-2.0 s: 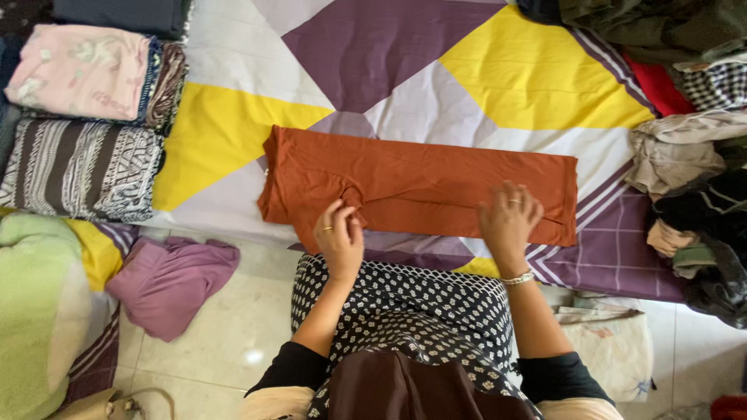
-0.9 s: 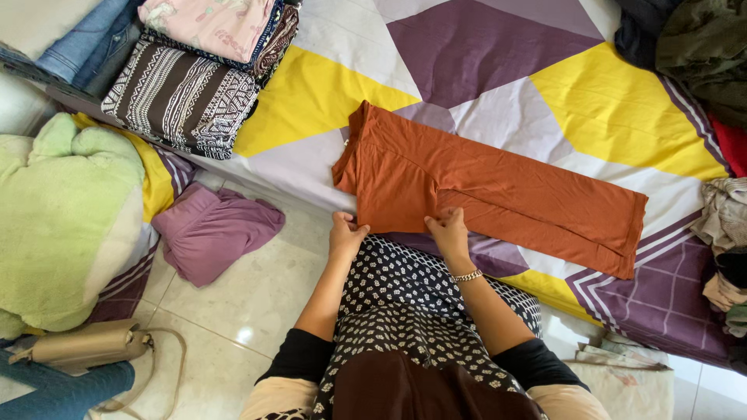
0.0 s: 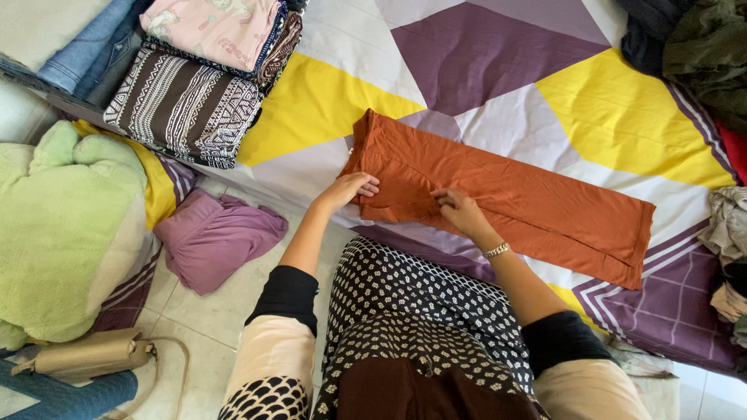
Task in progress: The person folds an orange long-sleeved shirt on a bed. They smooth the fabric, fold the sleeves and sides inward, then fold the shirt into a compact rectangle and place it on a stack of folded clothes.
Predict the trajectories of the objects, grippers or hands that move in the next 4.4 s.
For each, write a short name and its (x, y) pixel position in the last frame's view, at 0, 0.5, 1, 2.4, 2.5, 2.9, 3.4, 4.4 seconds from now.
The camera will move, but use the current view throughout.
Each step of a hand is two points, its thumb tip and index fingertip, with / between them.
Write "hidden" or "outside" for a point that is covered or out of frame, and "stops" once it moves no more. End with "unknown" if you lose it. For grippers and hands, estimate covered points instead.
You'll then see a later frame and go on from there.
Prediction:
orange long-sleeved shirt: (500, 201) (500, 202) (499, 201) (496, 199) (496, 199) (496, 199) (487, 200) (516, 200)
left hand: (367, 175)/(377, 184) (365, 165)/(376, 183) (373, 186)/(368, 184) (399, 194)/(401, 177) (396, 200)/(397, 172) (453, 190)/(449, 160) (526, 194)/(521, 162) (550, 191)/(533, 159)
right hand: (444, 207)/(437, 194) (437, 192)/(439, 189) (433, 205)/(442, 195) (404, 213)/(406, 187) (407, 216)/(414, 187) (559, 200)/(578, 190) (628, 234)/(655, 246) (695, 227)/(681, 216)

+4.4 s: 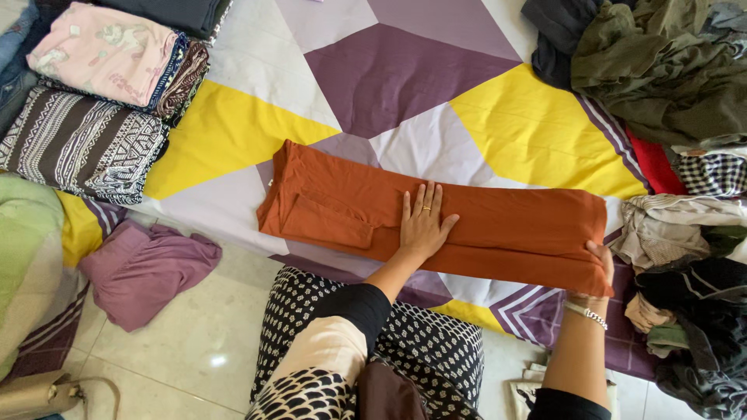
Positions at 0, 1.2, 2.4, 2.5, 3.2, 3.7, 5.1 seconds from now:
orange long-sleeved shirt: (434, 224) (353, 219) (358, 218) (358, 218) (358, 218) (358, 218) (365, 201)
left hand: (455, 217)/(437, 185) (301, 211)/(306, 194) (382, 229)/(381, 199) (383, 227)/(381, 199) (379, 202)/(375, 179) (313, 187)/(308, 159) (331, 188)/(345, 193)
right hand: (593, 242)/(582, 231) (364, 229)/(368, 213) (433, 271)/(433, 260) (439, 255)/(442, 245) (397, 193)/(408, 184) (408, 207)/(427, 190) (398, 199)/(408, 189)

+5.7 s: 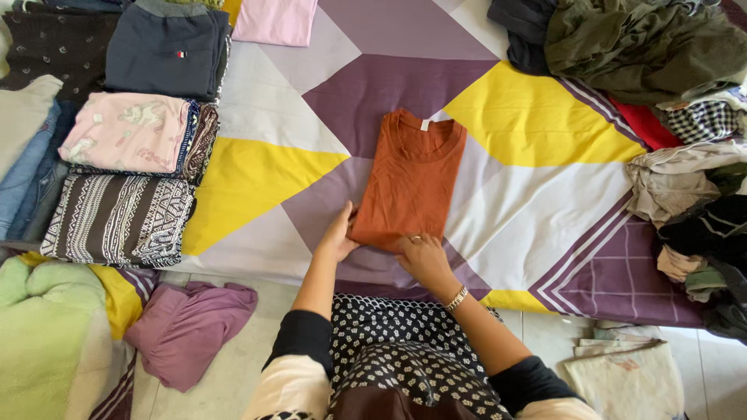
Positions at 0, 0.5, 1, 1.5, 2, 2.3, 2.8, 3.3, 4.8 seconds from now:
orange long-sleeved shirt: (407, 183) (399, 193) (396, 194) (396, 194) (396, 194) (396, 194) (396, 194) (396, 194) (409, 150)
left hand: (349, 201)/(362, 206) (343, 232)/(333, 225) (409, 227)/(365, 202) (408, 229)/(362, 206) (397, 224)/(371, 198) (397, 222)/(370, 198) (428, 246)/(418, 215) (421, 235)/(380, 210) (350, 142)/(362, 136)
right hand: (400, 254)/(403, 239) (410, 250)/(415, 258) (365, 218)/(360, 199) (383, 142)/(388, 124) (379, 136)/(389, 137) (385, 131)/(399, 132) (444, 144)/(452, 155) (377, 216)/(366, 195) (467, 159)/(460, 150)

